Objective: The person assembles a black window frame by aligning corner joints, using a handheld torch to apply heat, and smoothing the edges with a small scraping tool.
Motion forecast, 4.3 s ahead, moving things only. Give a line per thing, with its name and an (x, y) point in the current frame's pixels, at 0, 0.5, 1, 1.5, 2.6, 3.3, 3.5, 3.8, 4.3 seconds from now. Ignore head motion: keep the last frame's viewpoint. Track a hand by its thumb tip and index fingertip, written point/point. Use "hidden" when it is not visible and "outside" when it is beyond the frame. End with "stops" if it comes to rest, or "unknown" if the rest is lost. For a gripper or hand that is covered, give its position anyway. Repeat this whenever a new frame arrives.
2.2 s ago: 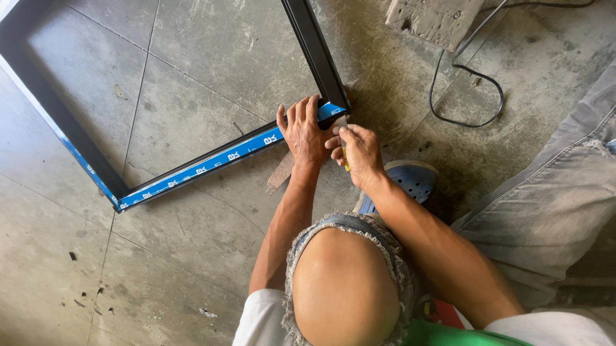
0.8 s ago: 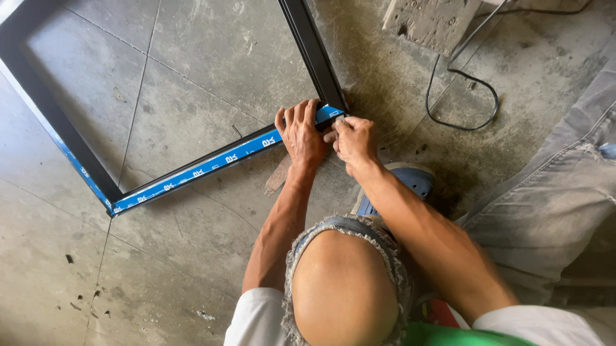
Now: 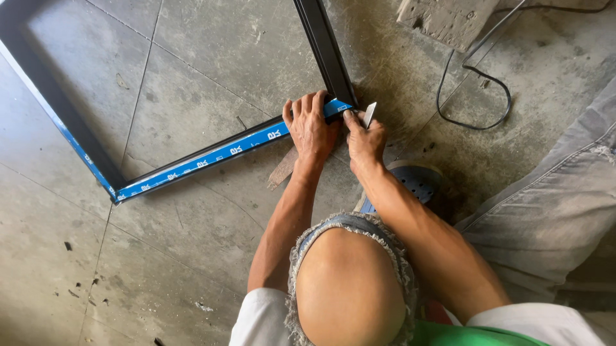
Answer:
black window frame with blue tape: (219, 154) (217, 157) outside hidden outside outside outside outside outside
yellow-handled scraping knife: (369, 117) (415, 117) (467, 154) (486, 154) hidden hidden hidden hidden hidden
left hand: (341, 126)/(326, 98) (333, 133)/(325, 104) (254, 162)/(219, 146) unknown
right hand: (347, 117)/(348, 120) (393, 120)/(393, 121) (457, 163)/(465, 153) (489, 172)/(499, 157) unknown

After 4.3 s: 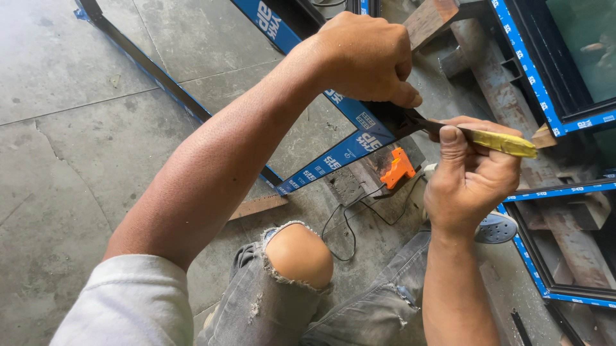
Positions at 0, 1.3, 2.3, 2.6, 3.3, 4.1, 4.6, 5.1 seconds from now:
yellow-handled scraping knife: (476, 136) (471, 145) (468, 152) (429, 148) (408, 156) (405, 155) (436, 160) (442, 157)
left hand: (420, 108)/(384, 95) (420, 108)/(385, 94) (421, 104)/(374, 97) (401, 115)/(386, 102) (401, 118)/(401, 120) (423, 127)/(411, 129) (409, 127)/(402, 125) (407, 123)/(400, 122)
right hand: (452, 130)/(463, 135) (447, 138)/(463, 143) (441, 150)/(444, 145) (409, 139)/(405, 141) (379, 147)/(375, 155) (380, 148)/(378, 157) (409, 145)/(409, 146) (413, 139)/(408, 142)

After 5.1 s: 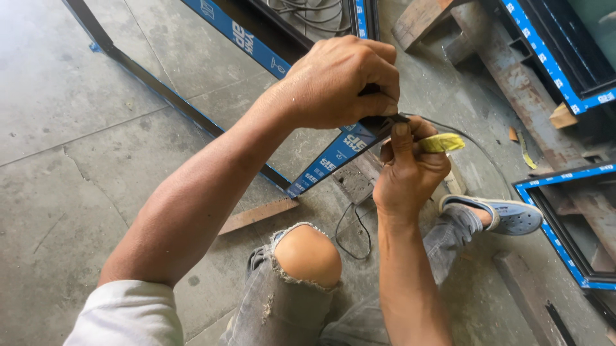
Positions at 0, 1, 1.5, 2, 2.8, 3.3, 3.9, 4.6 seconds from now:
black window frame with blue tape: (250, 38) (256, 36) (255, 38) (299, 144) (184, 201) (168, 196) stops
yellow-handled scraping knife: (433, 143) (427, 145) (427, 145) (346, 179) (327, 156) (326, 202) (323, 221) (323, 221)
left hand: (392, 114)/(385, 113) (393, 102)/(388, 104) (392, 109)/(385, 107) (265, 175)/(258, 134) (276, 208)/(283, 205) (264, 211)/(268, 206) (276, 216)/(267, 206) (277, 214)/(271, 207)
right hand: (401, 129)/(398, 133) (406, 129)/(402, 133) (405, 135)/(399, 138) (334, 185)/(318, 177) (315, 162)/(315, 159) (325, 209)/(325, 198) (292, 219)/(292, 224) (292, 214)/(289, 218)

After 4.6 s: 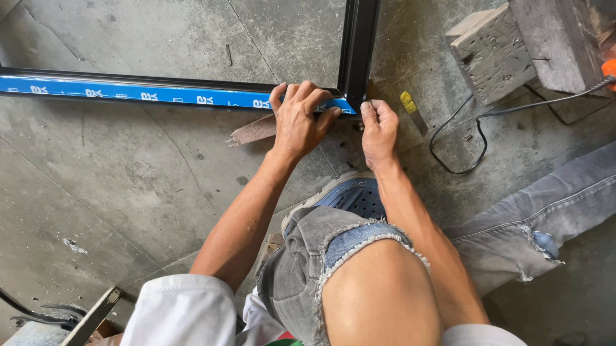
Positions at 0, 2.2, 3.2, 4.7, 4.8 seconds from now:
black window frame with blue tape: (173, 94) (179, 112) (195, 85) (185, 86) (181, 82)
left hand: (340, 117)/(331, 105) (369, 118)/(360, 123) (374, 108)/(374, 122) (390, 28)/(383, 25) (390, 20)/(381, 14)
right hand: (365, 109)/(360, 115) (410, 174)/(409, 169) (375, 84)/(372, 89) (369, 104)/(365, 110) (367, 101)/(365, 108)

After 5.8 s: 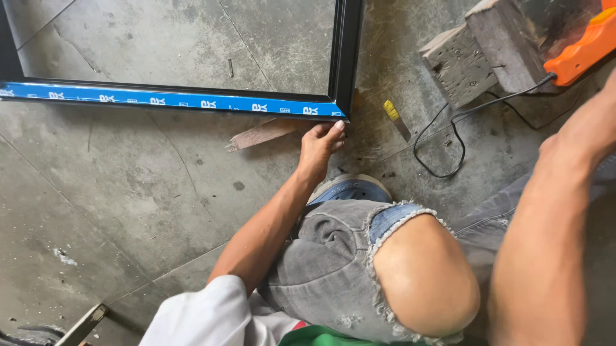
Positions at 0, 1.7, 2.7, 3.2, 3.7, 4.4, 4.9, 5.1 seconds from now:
black window frame with blue tape: (173, 99) (193, 124) (206, 98) (209, 97) (213, 99) (211, 99) (203, 97) (203, 98)
orange corded heating gun: (583, 50) outside (386, 171) (381, 173) (375, 172) (377, 172) (373, 179) (373, 179)
left hand: (341, 128)/(342, 130) (263, 183)/(292, 184) (347, 130)/(340, 130) (348, 125)/(335, 125) (347, 126)/(337, 126) (344, 127)/(335, 127) (321, 124)/(322, 131) (322, 123)/(324, 130)
right hand: outside/(602, 35) outside (386, 177)/(411, 172) (379, 179)/(400, 171) (375, 177)/(393, 169) (377, 176)/(397, 170) (387, 131)/(402, 125) (341, 104)/(357, 97)

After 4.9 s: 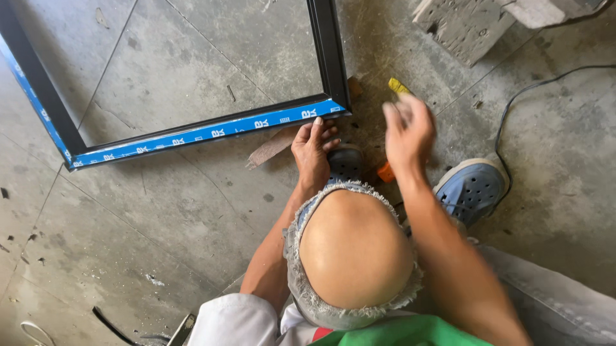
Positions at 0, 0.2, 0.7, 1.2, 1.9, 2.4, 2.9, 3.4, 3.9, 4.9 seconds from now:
orange corded heating gun: (386, 172) (386, 172) (386, 172) (386, 172) (408, 151) (412, 151) (400, 155) (394, 156) stops
left hand: (320, 126)/(324, 132) (321, 124)/(325, 130) (313, 125)/(318, 129) (282, 132)/(289, 134) (347, 118)/(343, 125) stops
right hand: (386, 116)/(402, 105) (335, 101)/(351, 88) (342, 103)/(354, 95) (342, 102)/(352, 94) (395, 161)/(444, 159) (393, 165)/(426, 159) (384, 165)/(418, 153) (379, 168)/(411, 152) stops

